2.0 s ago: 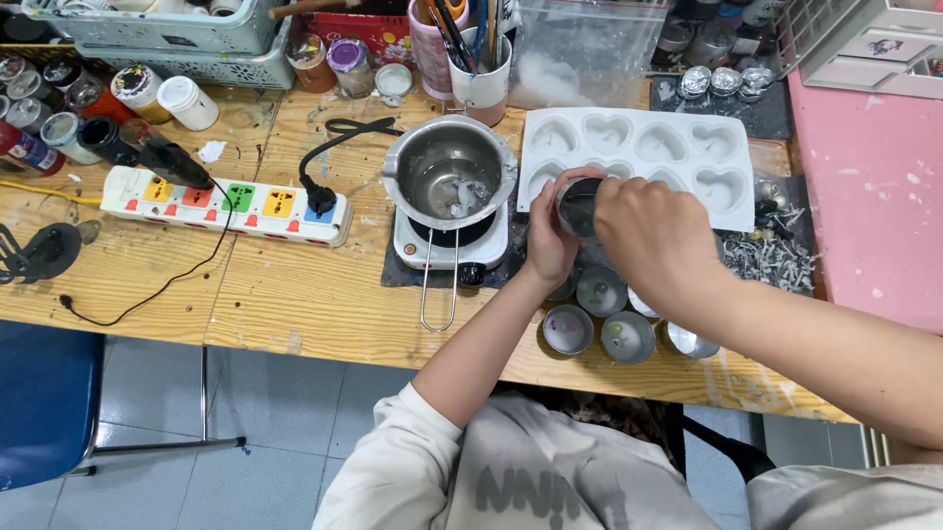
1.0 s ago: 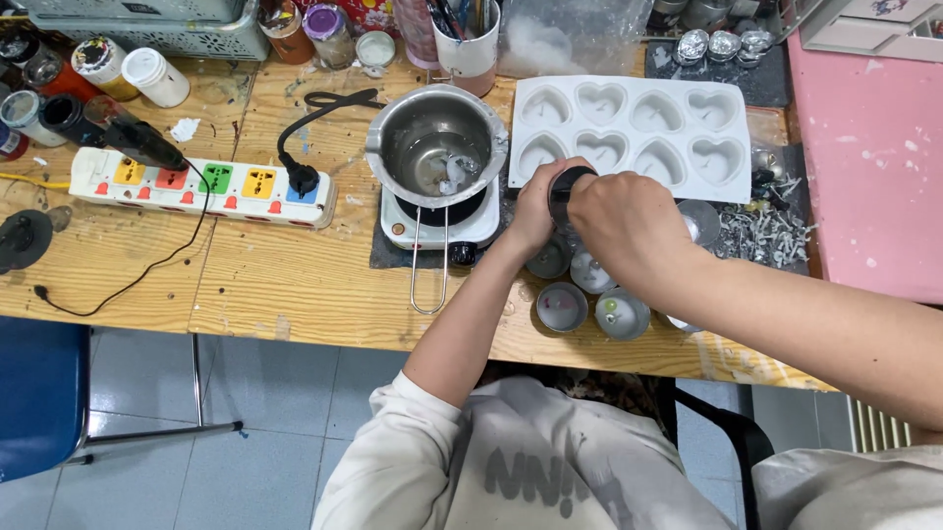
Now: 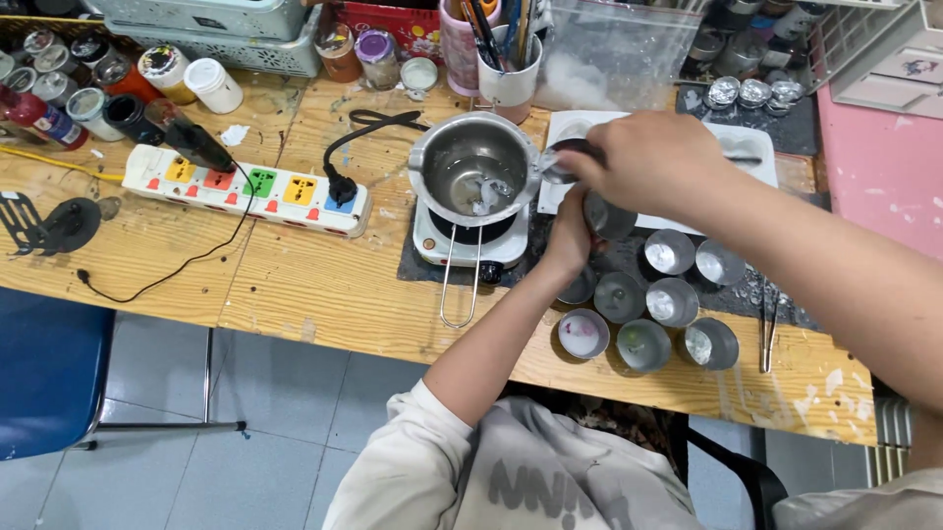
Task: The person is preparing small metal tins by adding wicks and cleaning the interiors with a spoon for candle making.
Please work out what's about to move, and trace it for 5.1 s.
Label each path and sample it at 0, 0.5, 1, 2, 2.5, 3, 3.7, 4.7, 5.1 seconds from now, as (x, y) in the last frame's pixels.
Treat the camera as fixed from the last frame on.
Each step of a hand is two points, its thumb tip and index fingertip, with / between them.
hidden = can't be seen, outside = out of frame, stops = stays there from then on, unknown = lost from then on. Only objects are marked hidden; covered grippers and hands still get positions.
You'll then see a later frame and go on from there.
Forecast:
metal spoon: (575, 153) (534, 138) (590, 109) (589, 225) (598, 218) (606, 229) (615, 238) (547, 137) (566, 127)
small metal tin: (609, 215) (617, 222) (606, 218) (585, 224) (597, 226) (603, 235) (612, 231) (615, 221) (608, 223)
left hand: (574, 182)/(605, 198) (582, 177)/(607, 210) (575, 188)/(619, 191) (559, 200)/(594, 202) (588, 191)/(614, 217) (599, 203)/(611, 232) (594, 196)/(617, 209) (587, 197)/(603, 186) (577, 190)/(617, 186)
right hand: (561, 164)/(598, 160) (513, 157)/(590, 147) (578, 146)/(586, 112) (625, 242)/(627, 235) (631, 246)/(636, 240) (631, 258)/(634, 255) (610, 234)/(606, 251) (528, 170)/(587, 146) (533, 156)/(556, 120)

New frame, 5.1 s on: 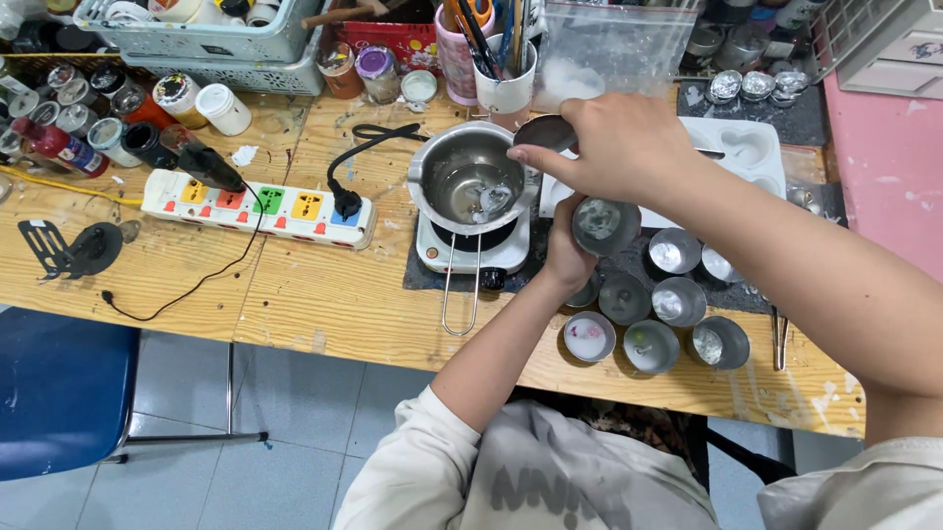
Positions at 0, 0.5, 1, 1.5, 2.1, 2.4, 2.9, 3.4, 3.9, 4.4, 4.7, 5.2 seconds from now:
metal spoon: (550, 134) (676, 189) (695, 221) (648, 248) (736, 288) (748, 328) (777, 302) (748, 293) (696, 257) (699, 267) (718, 250) (681, 227)
small metal tin: (604, 224) (611, 222) (664, 249) (625, 259) (643, 271) (643, 269) (645, 264) stops
small metal tin: (678, 302) (678, 302) (678, 302) (678, 302) (678, 302) (678, 302) (681, 303) (699, 270) (654, 234) (659, 235) (661, 237) (646, 217)
small metal tin: (719, 343) (719, 343) (719, 343) (719, 343) (719, 343) (725, 350) (731, 310) stops
left hand: (571, 192)/(611, 187) (574, 199)/(614, 191) (641, 229)/(636, 219) (611, 243)/(606, 240) (666, 283)/(661, 271) (666, 295)/(665, 281) (671, 292)/(656, 279) (688, 258)/(679, 249) (635, 244)/(662, 202) (642, 245)/(648, 219) (645, 226)/(665, 217) (604, 196)/(647, 183)
right hand: (517, 164)/(540, 127) (648, 228)/(667, 209) (677, 239)/(679, 228) (650, 258)/(654, 242) (716, 305)/(723, 292) (746, 347)/(748, 326) (762, 314)/(785, 305) (721, 292)/(732, 265) (670, 259)/(686, 218) (664, 261)/(681, 213) (677, 248)/(680, 206) (704, 235)/(710, 229)

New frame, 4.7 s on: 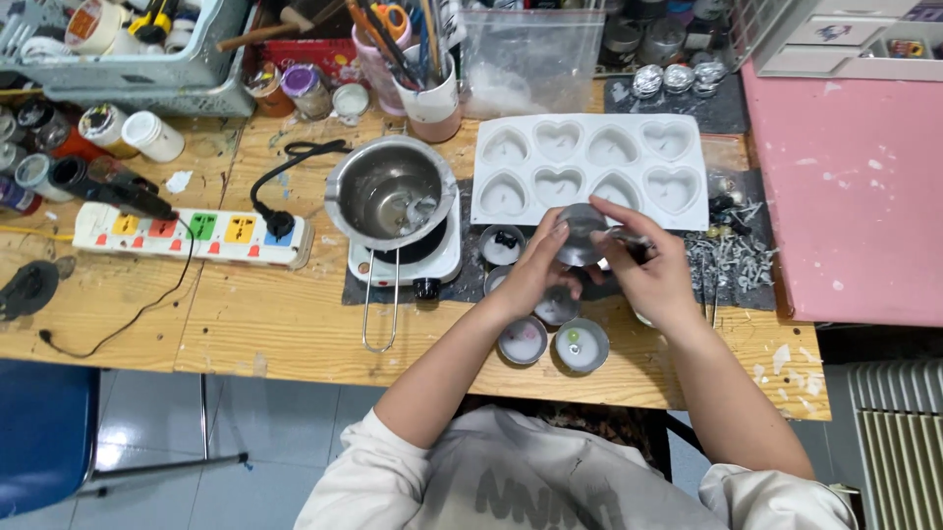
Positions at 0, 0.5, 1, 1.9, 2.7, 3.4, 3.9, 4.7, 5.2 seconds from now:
metal spoon: (631, 243) (588, 225) (550, 202) (543, 235) (544, 248) (632, 322) (646, 299) (423, 162) (431, 181)
small metal tin: (579, 234) (560, 217) (540, 211) (543, 236) (540, 233) (559, 239) (566, 231) stops
left hand: (561, 225)/(585, 214) (517, 200)/(559, 182) (503, 209)/(545, 180) (529, 196)/(563, 228) (510, 200)/(545, 218) (534, 203)/(564, 219) (532, 209)/(569, 204) (525, 199)/(560, 217) (539, 210)/(553, 200)
right hand: (593, 244)/(592, 203) (609, 231)/(614, 225) (578, 224)/(577, 217) (567, 260)/(570, 253) (576, 247)/(578, 240) (560, 246)/(562, 268) (567, 239)/(567, 257) (416, 190)/(423, 135) (439, 195)/(441, 123)

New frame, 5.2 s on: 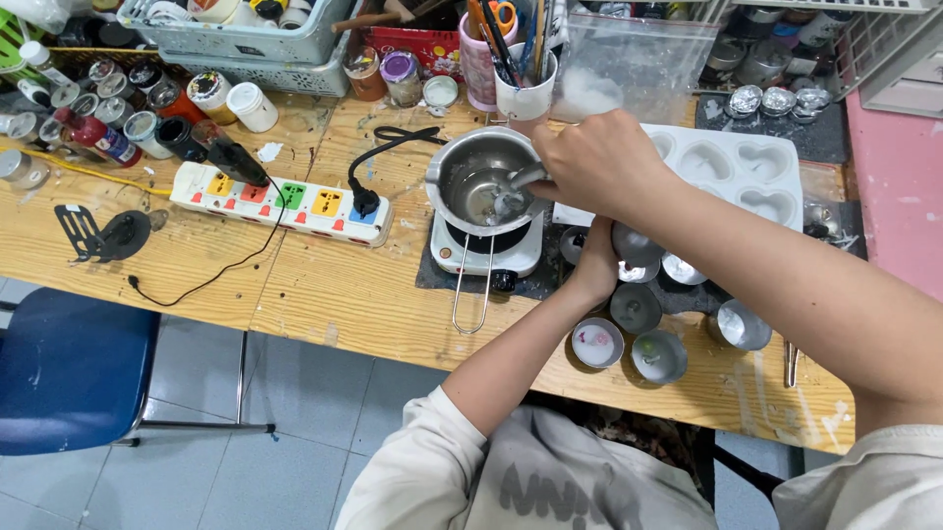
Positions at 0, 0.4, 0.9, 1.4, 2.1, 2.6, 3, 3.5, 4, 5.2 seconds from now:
metal spoon: (528, 177) (546, 156) (644, 222) (633, 244) (738, 345) (716, 288) (559, 154) (655, 148) (687, 221) (745, 357)
small metal tin: (638, 240) (626, 234) (627, 226) (628, 238) (643, 253) (623, 223) (636, 238) (618, 237) (638, 231) (650, 251)
left hand: (619, 219)/(632, 210) (586, 202)/(626, 201) (591, 196)/(642, 204) (610, 200)/(643, 229) (632, 212)/(640, 252) (582, 200)/(630, 202) (606, 215)/(630, 200) (586, 207)/(635, 220) (602, 195)/(648, 214) (637, 210)/(657, 252)
right hand: (534, 191)/(547, 122) (548, 171)/(568, 130) (707, 236)/(678, 211) (680, 248)/(670, 228) (652, 265)/(650, 265) (643, 233)/(654, 266) (545, 167)/(577, 167) (624, 192)/(648, 152) (702, 237)/(711, 226) (662, 267)/(660, 267)

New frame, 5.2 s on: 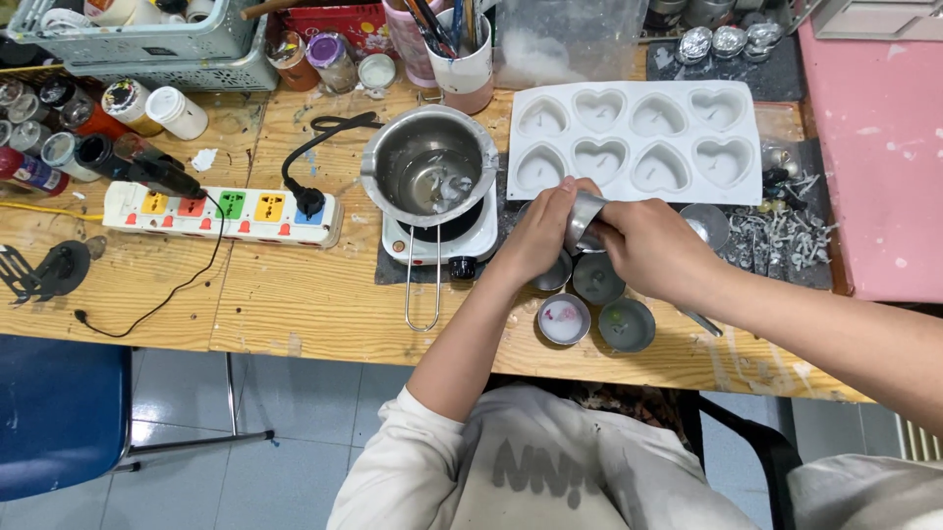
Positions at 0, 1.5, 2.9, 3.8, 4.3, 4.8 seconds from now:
metal spoon: (690, 314) (520, 117) (797, 266) (752, 301) (725, 322) (725, 322)
small metal tin: (584, 218) (567, 193) (650, 274) stops
left hand: (566, 176)/(595, 217) (526, 176)/(562, 164) (596, 272)/(589, 261) (597, 274)/(585, 266) (580, 244)/(571, 240) (592, 253)/(571, 244)
right hand: (599, 232)/(599, 233) (509, 160)/(539, 117) (773, 259)/(783, 258) (692, 264)/(695, 247) (596, 277)/(606, 261) (600, 277)/(604, 262)

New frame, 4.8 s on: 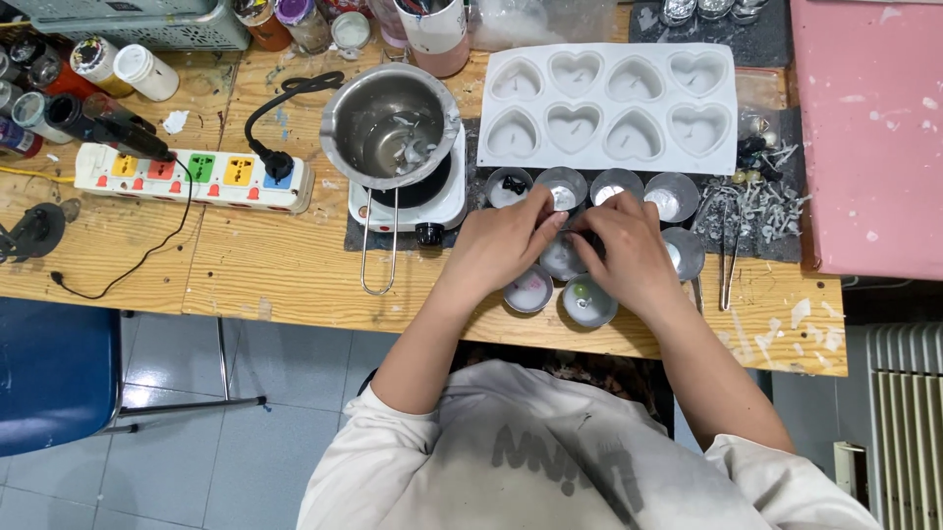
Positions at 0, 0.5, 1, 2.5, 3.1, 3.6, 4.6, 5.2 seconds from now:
small metal tin: (563, 253) (576, 229) (604, 167) (593, 158) (602, 164) (590, 160) stops
left hand: (562, 218)/(543, 209) (575, 222)/(549, 203) (596, 150)/(579, 144) (588, 147)/(587, 132) (608, 160)/(592, 132) (592, 152)/(588, 143) (568, 143)/(582, 138) (571, 145)/(584, 140)
right hand: (572, 244)/(577, 229) (591, 220)/(605, 212) (612, 159)/(621, 139) (611, 176)/(647, 119) (603, 191)/(618, 160) (602, 189)/(609, 171) (727, 176)/(736, 154) (624, 249)/(623, 235)

